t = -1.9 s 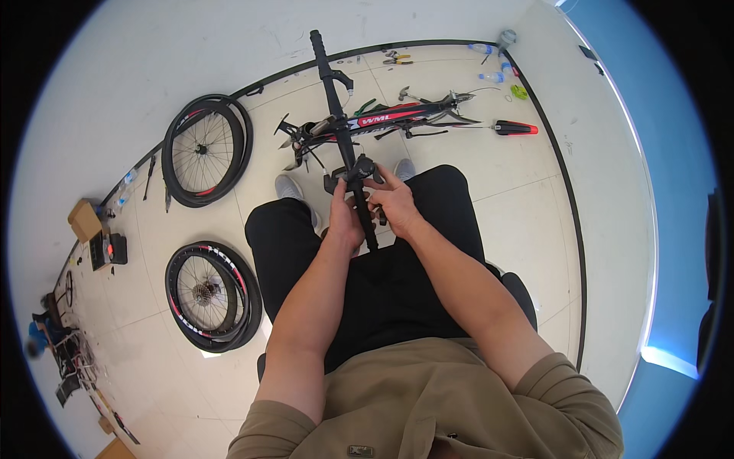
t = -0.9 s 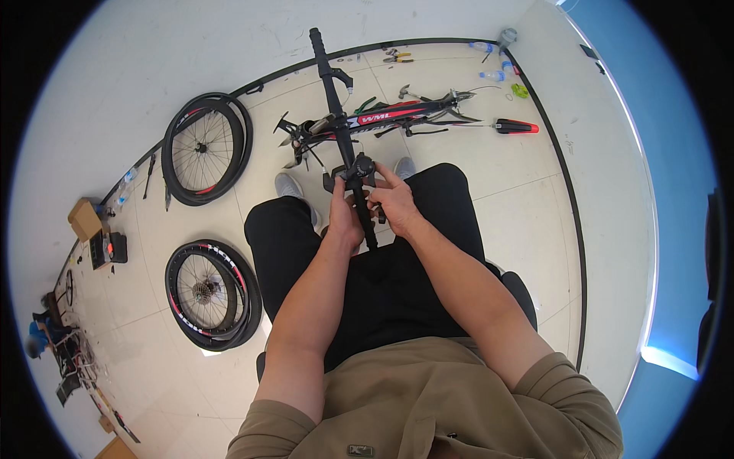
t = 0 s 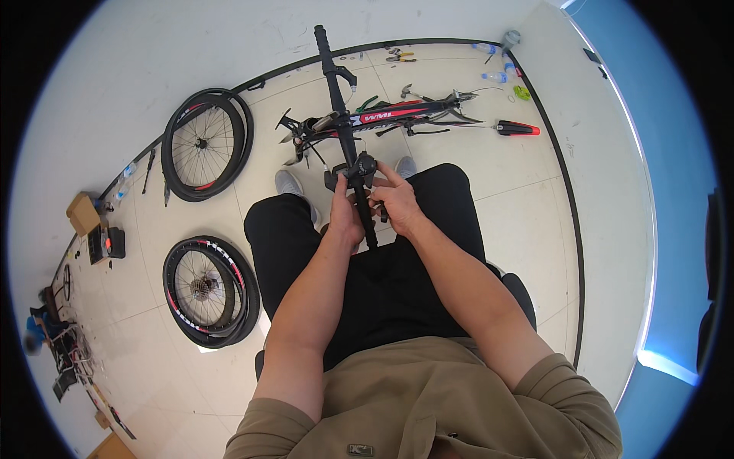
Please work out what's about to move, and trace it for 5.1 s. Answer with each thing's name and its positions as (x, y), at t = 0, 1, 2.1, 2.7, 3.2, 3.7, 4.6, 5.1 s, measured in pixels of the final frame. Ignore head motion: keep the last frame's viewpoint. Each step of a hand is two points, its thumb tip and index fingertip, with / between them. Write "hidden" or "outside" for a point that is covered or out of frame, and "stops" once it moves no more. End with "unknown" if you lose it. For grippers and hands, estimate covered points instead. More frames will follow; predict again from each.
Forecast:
silver and black bicycle bell: (383, 213) (385, 212) (384, 213) (384, 213) (388, 210) (390, 196) (388, 202) (388, 203)
left hand: (338, 173)/(370, 192) (342, 173)/(368, 193) (339, 173)/(369, 192) (339, 173)/(369, 191) (347, 182)/(368, 192) (351, 202)/(343, 206) (376, 211)/(348, 214) (378, 206)/(338, 200)
right hand: (373, 194)/(372, 162) (374, 194)/(374, 163) (373, 193)/(374, 162) (374, 193)/(375, 163) (383, 191)/(384, 175) (389, 177)/(384, 179) (386, 186)/(380, 182) (386, 186)/(379, 182)

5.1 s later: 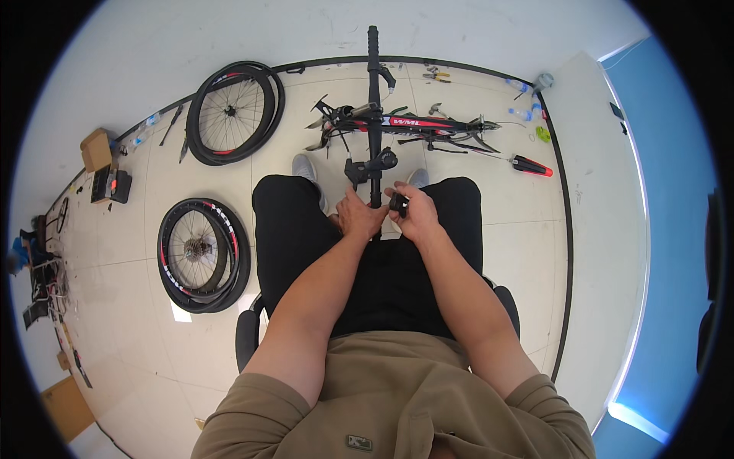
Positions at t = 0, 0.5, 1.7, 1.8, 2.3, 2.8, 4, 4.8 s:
left hand: (387, 205)/(351, 191) (382, 209)/(359, 199) (369, 201)/(361, 200) (367, 195)/(361, 194) (353, 168)/(355, 177) (359, 181)/(359, 193) (376, 178)/(374, 184) (369, 181)/(360, 190)
right hand: (400, 186)/(394, 183) (400, 186)/(393, 183) (402, 188)/(396, 185) (401, 189)/(397, 184) (361, 196)/(364, 198) (364, 208)/(371, 213) (375, 214)/(381, 200) (372, 217)/(375, 206)

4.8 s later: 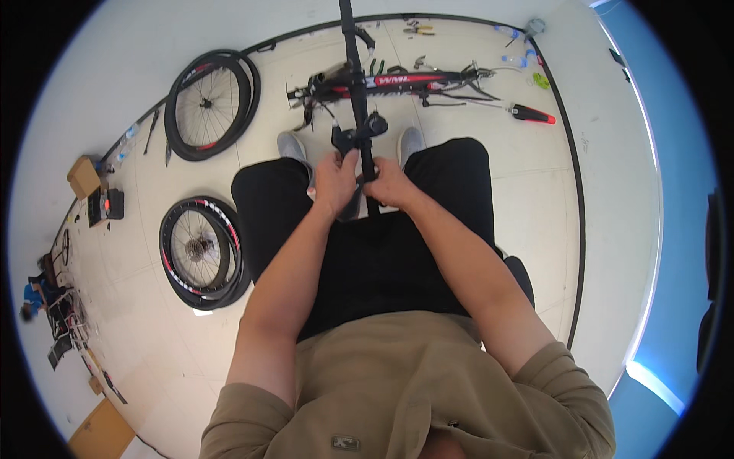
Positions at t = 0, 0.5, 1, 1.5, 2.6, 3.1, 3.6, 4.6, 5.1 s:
silver and black bicycle bell: hidden hidden hidden hidden hidden (412, 117) (368, 43) (365, 53) (363, 52)
left hand: (356, 153)/(348, 163) (353, 159)/(350, 171) (352, 151)/(352, 162) (357, 159)/(355, 169) (350, 159)/(348, 165) (272, 110)/(271, 106) (317, 48)/(317, 44) (348, 61)/(346, 52) (344, 52)/(346, 50)
right hand: (365, 190)/(367, 176) (363, 194)/(367, 182) (360, 192)/(366, 181) (365, 194)/(370, 183) (367, 192)/(377, 181) (419, 114)/(415, 103) (362, 47)/(361, 34) (359, 60)/(363, 39) (356, 61)/(365, 37)

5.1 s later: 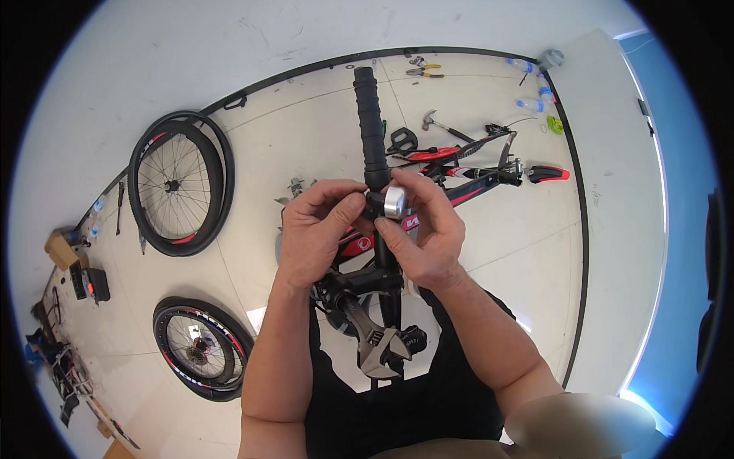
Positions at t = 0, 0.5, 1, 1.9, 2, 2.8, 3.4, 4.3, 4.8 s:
silver and black bicycle bell: (390, 203) (432, 198) (406, 206) (411, 201) (410, 201) (414, 200) (413, 204) (397, 201) (386, 205)
left hand: (359, 200)/(361, 189) (361, 202)/(362, 186) (375, 214)/(383, 192) (368, 213)/(371, 201) (367, 213)/(370, 201) (382, 218)/(369, 189) (380, 219)/(371, 179) (373, 216)/(369, 202) (366, 194)/(370, 197)
right hand: (381, 221)/(395, 174) (406, 206)/(416, 173) (393, 213)/(397, 180) (404, 214)/(407, 174) (405, 214)/(408, 174) (410, 209)/(418, 171) (416, 215)/(421, 176) (397, 218)/(407, 182) (396, 219)/(403, 189)

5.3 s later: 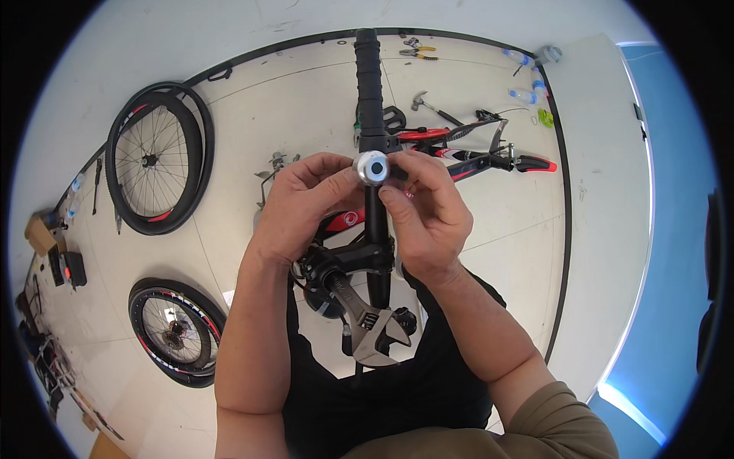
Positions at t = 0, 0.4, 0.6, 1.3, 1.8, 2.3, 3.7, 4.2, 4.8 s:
silver and black bicycle bell: (374, 169) (374, 173) (368, 173) (364, 174) (366, 174) (363, 174) (361, 175) (348, 176) (348, 175)
left hand: (352, 168)/(359, 167) (349, 164)/(353, 156) (348, 164)/(350, 153) (359, 182)/(362, 162) (356, 181)/(359, 163) (356, 179)/(358, 164) (371, 183)/(358, 163) (385, 193)/(375, 172) (377, 196)/(370, 166)
right hand: (386, 193)/(399, 157) (387, 187)/(398, 154) (386, 186)/(395, 160) (385, 186)/(393, 160) (400, 184)/(397, 160) (408, 176)/(398, 156) (440, 130)/(433, 113) (346, 52)/(329, 63) (378, 64)/(380, 64)

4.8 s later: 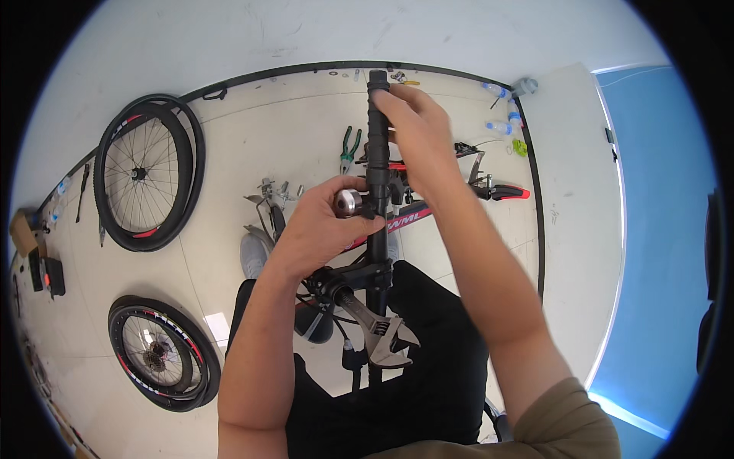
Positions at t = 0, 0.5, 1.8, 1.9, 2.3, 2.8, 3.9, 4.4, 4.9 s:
silver and black bicycle bell: (350, 203) (357, 204) (372, 205) (380, 206) (397, 199) (396, 196) (399, 209) stops
left hand: (377, 222)/(369, 195) (353, 222)/(361, 182) (338, 189)/(344, 169) (346, 196)/(349, 180) (365, 208)/(361, 190) (359, 193)/(362, 190) (364, 199)/(374, 200) (376, 209)/(372, 199) (377, 210)/(371, 203)
right hand: (384, 102)/(383, 102) (403, 188)/(403, 168) (396, 209)/(395, 193) (404, 207)/(400, 191) (414, 200)/(405, 182) (401, 200)/(399, 181) (395, 219)/(395, 199) stops

